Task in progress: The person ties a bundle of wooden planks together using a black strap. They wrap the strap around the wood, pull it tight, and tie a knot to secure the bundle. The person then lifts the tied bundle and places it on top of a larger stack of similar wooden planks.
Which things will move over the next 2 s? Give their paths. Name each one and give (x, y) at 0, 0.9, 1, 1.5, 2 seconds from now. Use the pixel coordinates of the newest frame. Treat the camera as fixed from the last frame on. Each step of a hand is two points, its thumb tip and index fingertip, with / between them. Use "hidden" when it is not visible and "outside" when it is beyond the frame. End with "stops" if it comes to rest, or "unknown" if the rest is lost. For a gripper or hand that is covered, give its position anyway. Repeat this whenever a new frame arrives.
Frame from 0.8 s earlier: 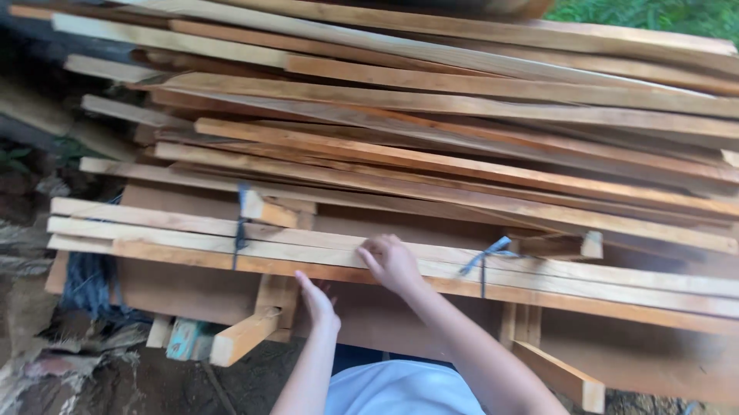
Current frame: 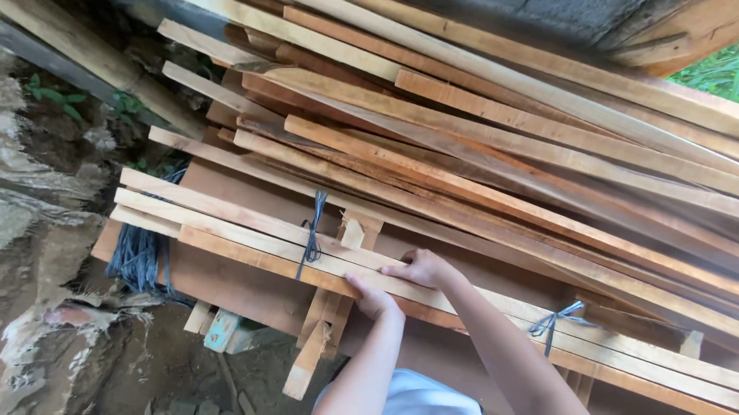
tied bundle of wooden planks: (433, 296) (443, 310) (447, 310) (442, 308) (445, 320)
left hand: (348, 264)/(363, 278) (352, 267)/(361, 283) (356, 267)/(364, 283) (360, 272)/(363, 289) (338, 324)/(333, 318)
right hand: (384, 272)/(401, 270) (510, 320)/(516, 311) (511, 323)/(518, 311) (503, 320)/(510, 316) (515, 335)/(527, 319)

